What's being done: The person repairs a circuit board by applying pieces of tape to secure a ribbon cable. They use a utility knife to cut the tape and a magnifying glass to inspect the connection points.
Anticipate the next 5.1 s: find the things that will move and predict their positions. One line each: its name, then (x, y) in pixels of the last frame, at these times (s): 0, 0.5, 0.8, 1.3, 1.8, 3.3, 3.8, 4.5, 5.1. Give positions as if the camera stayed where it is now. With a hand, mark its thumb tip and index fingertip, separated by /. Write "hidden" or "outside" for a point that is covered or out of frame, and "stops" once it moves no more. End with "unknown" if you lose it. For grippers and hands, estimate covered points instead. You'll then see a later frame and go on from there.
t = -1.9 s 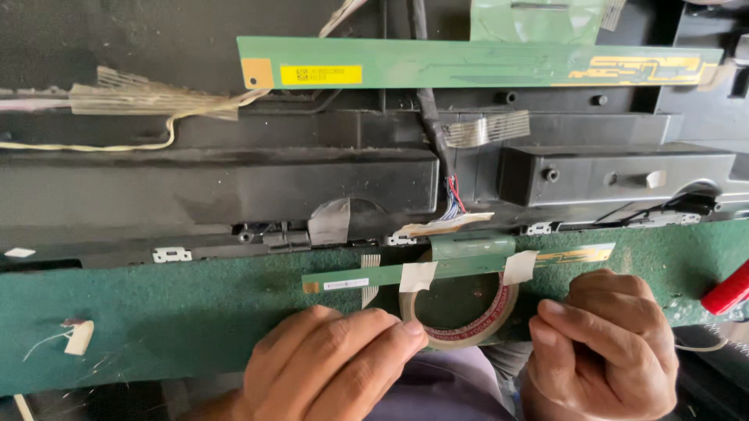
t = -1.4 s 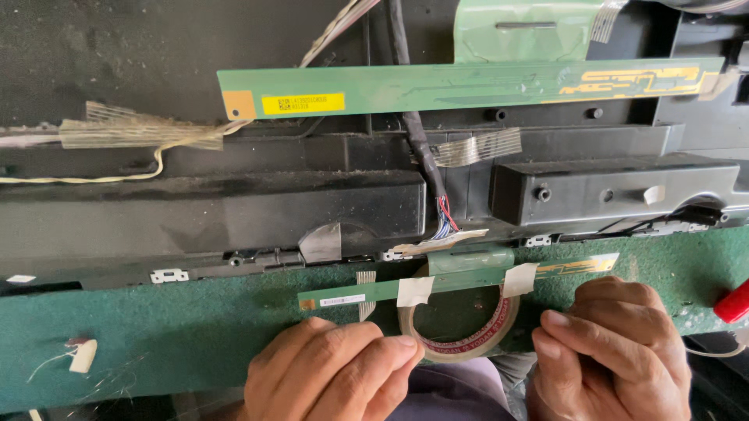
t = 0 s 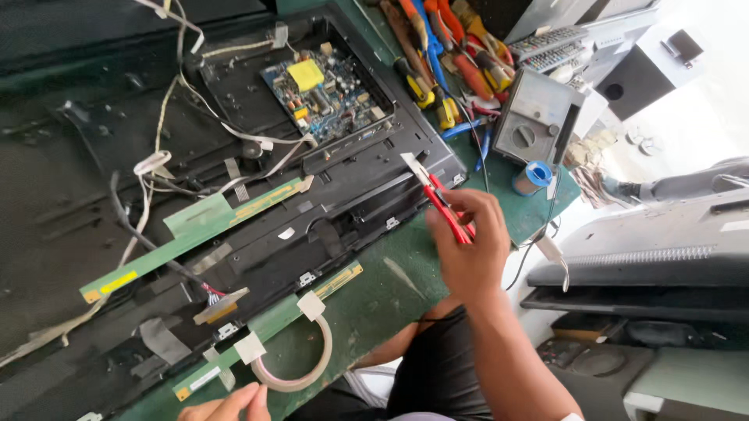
red utility knife: (442, 205) (430, 269) outside (322, 419) (344, 343) (340, 321) (328, 328) (311, 338) (414, 293)
black magnifying glass: hidden outside outside outside outside outside (244, 375) (250, 367) (255, 379)
left hand: (261, 390)/(254, 387) outside/(239, 407) outside outside (215, 391)/(198, 391) outside (228, 417)/(204, 418) (229, 405)/(220, 403) outside/(208, 419)
right hand: (429, 216)/(442, 202) (427, 287)/(424, 252) outside/(360, 412) (344, 418)/(348, 409) (336, 344)/(342, 343) (340, 327)/(346, 322) (326, 329)/(321, 328) (296, 331)/(302, 333) (445, 300)/(442, 280)

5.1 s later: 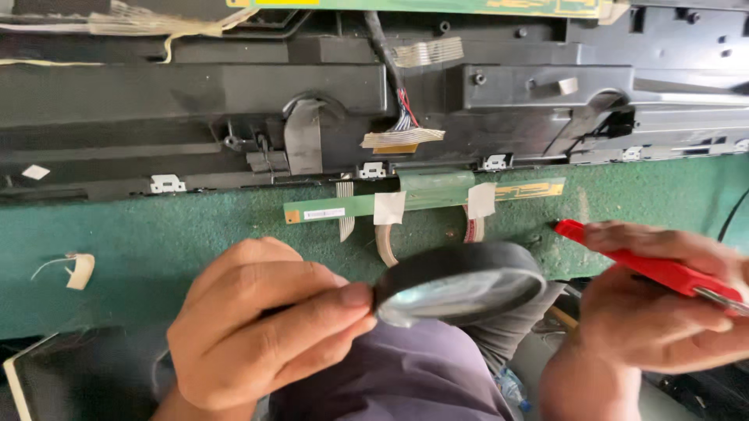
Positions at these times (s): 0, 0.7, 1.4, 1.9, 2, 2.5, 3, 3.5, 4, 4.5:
red utility knife: (650, 269) (614, 272) (463, 217) (445, 213) (443, 214) (443, 213) (443, 208) (442, 208) (435, 204) (434, 204)
black magnifying glass: (459, 287) (460, 297) (481, 267) (483, 276) (485, 283) (485, 291) (493, 302) (501, 307) (503, 301) (508, 304)
left hand: (365, 311)/(354, 289) (350, 309)/(344, 294) (396, 303)/(400, 295) (403, 298)/(403, 307) (411, 301)/(391, 306) (413, 306)/(372, 298) (402, 323)/(375, 309) (366, 302)/(376, 317) (367, 302)/(372, 323) (375, 307)/(365, 329)
right hand: (732, 319)/(702, 276) (619, 279)/(619, 225) (474, 229)/(484, 219) (461, 219)/(462, 214) (465, 217)/(462, 217) (459, 209)/(458, 215) (462, 209)/(459, 209) (449, 210)/(457, 205) (443, 213)/(452, 206) (445, 212)/(450, 205)

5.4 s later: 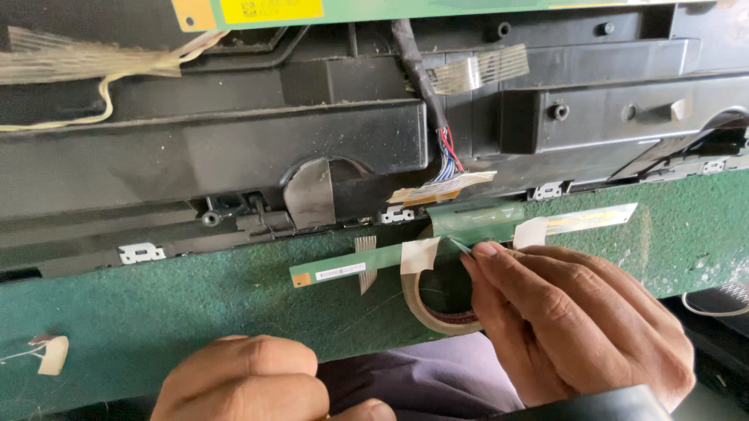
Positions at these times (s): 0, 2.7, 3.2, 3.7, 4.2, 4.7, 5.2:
red utility knife: (461, 247) outside outside outside outside hidden hidden
black magnifying glass: (579, 407) hidden hidden (335, 239) (478, 378) outside outside
loose silver cutter blade: hidden outside outside outside outside (633, 299) (507, 271)
right hand: (475, 259)/(482, 250) outside outside outside outside (604, 326)/(690, 299) (564, 354)/(529, 278)

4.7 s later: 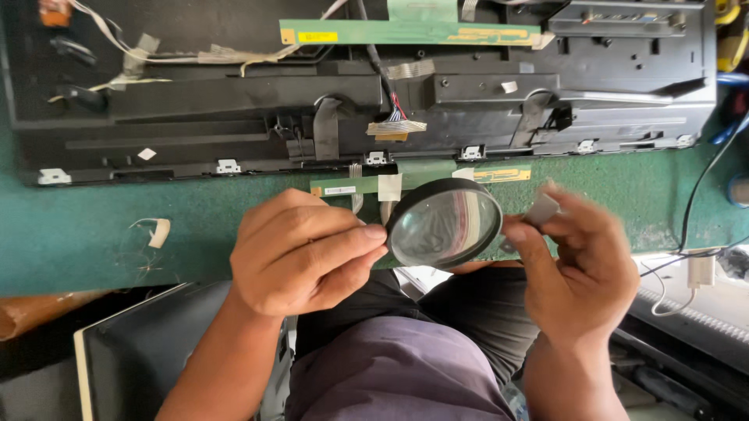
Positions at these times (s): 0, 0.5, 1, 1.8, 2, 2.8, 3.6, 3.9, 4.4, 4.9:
black magnifying glass: (444, 223) (442, 200) (454, 205) (449, 216) (451, 214) (457, 218) (462, 226) (463, 230) (465, 236) (467, 236)
loose silver cutter blade: (535, 218) (444, 189) (441, 201) (445, 198) (448, 201) (429, 204) stops
left hand: (376, 245)/(375, 233) (377, 230)/(381, 216) (392, 222)/(400, 228) (400, 233)/(369, 228) (401, 231)/(375, 227) (400, 242)/(372, 227) (397, 249)/(375, 234) (397, 252)/(374, 238) (397, 257)/(375, 242) (370, 247)/(377, 248)
right hand: (512, 228)/(552, 195) (467, 209)/(453, 184) (446, 193)/(453, 196) (439, 195)/(454, 194) (445, 197)/(456, 192) (432, 202)/(438, 199) stops

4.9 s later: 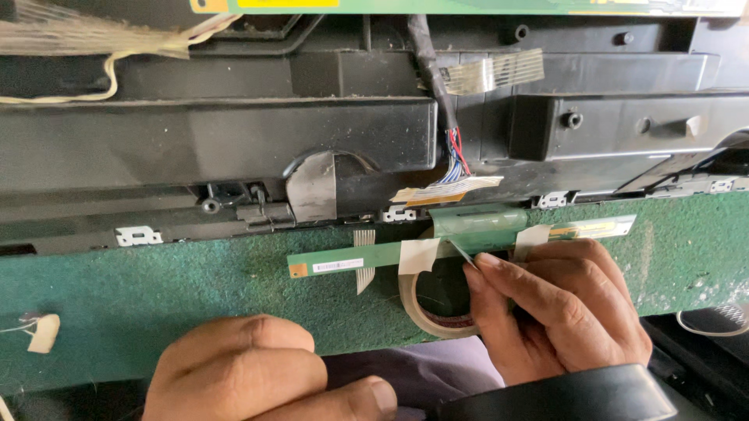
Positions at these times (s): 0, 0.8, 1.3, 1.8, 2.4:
black magnifying glass: (555, 396) (558, 397) (559, 397) (572, 398) (574, 400)
left hand: (382, 372)/(394, 384) (386, 365)/(395, 387) (382, 359)/(395, 386) (382, 364)/(391, 397) (389, 352)/(380, 405)

